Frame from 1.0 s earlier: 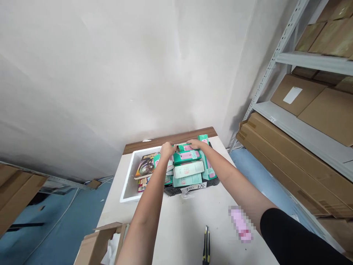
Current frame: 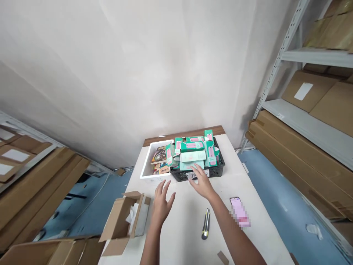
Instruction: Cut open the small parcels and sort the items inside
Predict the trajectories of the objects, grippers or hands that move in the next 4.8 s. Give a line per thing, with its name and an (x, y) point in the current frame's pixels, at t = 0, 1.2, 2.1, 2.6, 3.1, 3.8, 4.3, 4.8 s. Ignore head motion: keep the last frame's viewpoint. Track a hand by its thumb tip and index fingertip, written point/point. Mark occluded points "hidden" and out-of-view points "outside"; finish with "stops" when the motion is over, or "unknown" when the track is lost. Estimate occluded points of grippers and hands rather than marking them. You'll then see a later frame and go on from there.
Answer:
open cardboard box with white paper: (128, 219) (156, 209) (253, 245) outside hidden hidden hidden hidden
left hand: (172, 191)/(170, 180) (125, 249)/(128, 245) outside unknown
right hand: (191, 179)/(189, 166) (141, 252)/(140, 238) outside unknown

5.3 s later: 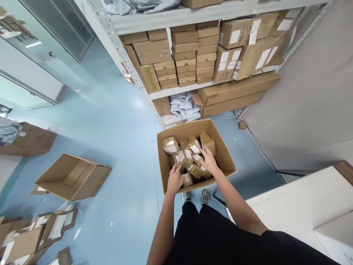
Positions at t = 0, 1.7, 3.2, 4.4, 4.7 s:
small taped parcel with white label: hidden (177, 151) (287, 252) outside outside
left hand: (182, 175)/(181, 166) (175, 156)/(172, 148) (266, 256)/(272, 240) outside outside

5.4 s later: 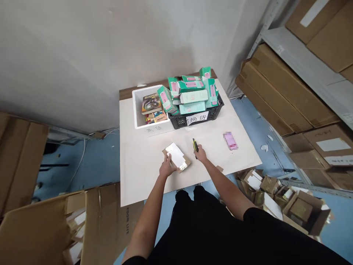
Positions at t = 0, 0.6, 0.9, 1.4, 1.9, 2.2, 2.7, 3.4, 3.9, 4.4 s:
black and yellow utility knife: (195, 147) (173, 152) (181, 155) (195, 161) (188, 151) (194, 162) (194, 164) (195, 169) (186, 146) (196, 164)
left hand: (179, 168)/(170, 153) (179, 169)/(169, 153) (178, 169)/(170, 153) (178, 170)/(172, 154) (176, 172)/(171, 164) (178, 167)/(178, 157) (177, 167)/(177, 157) (177, 167)/(178, 157) (168, 171)/(168, 161) (179, 169)/(185, 156)
right hand: (195, 151)/(196, 146) (174, 160)/(171, 150) (180, 170)/(177, 159) (193, 166)/(197, 156) (184, 155)/(190, 148) (192, 157)/(194, 160) (190, 156)/(191, 166) (192, 164)/(194, 173) (180, 151)/(187, 148) (188, 162)/(194, 161)

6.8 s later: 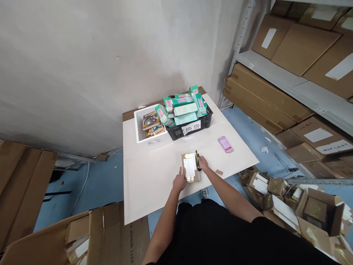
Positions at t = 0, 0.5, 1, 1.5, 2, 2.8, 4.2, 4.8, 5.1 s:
small taped parcel with white label: (190, 167) (172, 171) (161, 175) (164, 175) (163, 173) (162, 176) (161, 173) (163, 175) (166, 175)
black and yellow utility knife: (198, 160) (184, 170) (172, 176) (162, 163) (169, 177) (178, 165) hidden (174, 185) (182, 161)
left hand: (184, 179)/(184, 168) (165, 188)/(167, 175) (157, 184)/(158, 168) (164, 183)/(160, 167) (164, 181)/(160, 167) (164, 188)/(157, 177) (155, 177)/(155, 169) (159, 183)/(167, 171) (165, 182)/(164, 173)
right hand: (197, 155)/(198, 159) (183, 163)/(182, 168) (172, 168)/(172, 172) (161, 164)/(164, 166) (168, 182)/(169, 179) (172, 170)/(178, 168) unknown

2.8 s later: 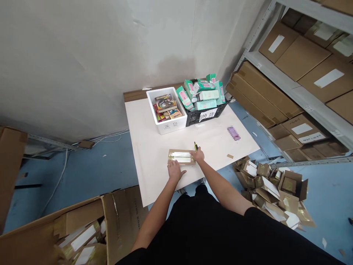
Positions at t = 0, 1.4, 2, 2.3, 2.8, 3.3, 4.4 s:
small taped parcel with white label: (181, 158) (181, 155) (182, 157) (185, 157) (186, 158) (185, 157) (191, 157)
black and yellow utility knife: (196, 148) hidden (194, 166) (200, 145) (204, 159) (206, 162) hidden
left hand: (186, 168)/(176, 159) (176, 158)/(174, 151) (179, 164)/(186, 153) (186, 164)/(183, 155) (187, 165)/(186, 156) (187, 164)/(186, 156) (187, 157)/(180, 156)

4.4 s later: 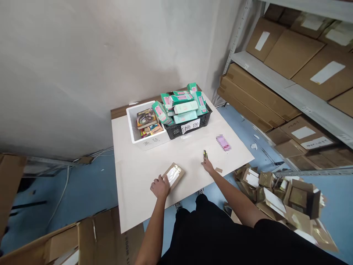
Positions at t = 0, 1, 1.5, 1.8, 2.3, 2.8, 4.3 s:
small taped parcel with white label: (173, 176) (184, 174) (184, 175) (185, 175) (187, 175) (187, 174) (187, 168)
white packing paper: hidden hidden hidden hidden (186, 175) (186, 175) (183, 167)
left hand: (167, 177)/(161, 175) (182, 177)/(176, 171) (174, 179)/(177, 181) (176, 180)/(177, 181) (174, 181)/(175, 182) (178, 182)/(177, 175) (190, 185)/(190, 184)

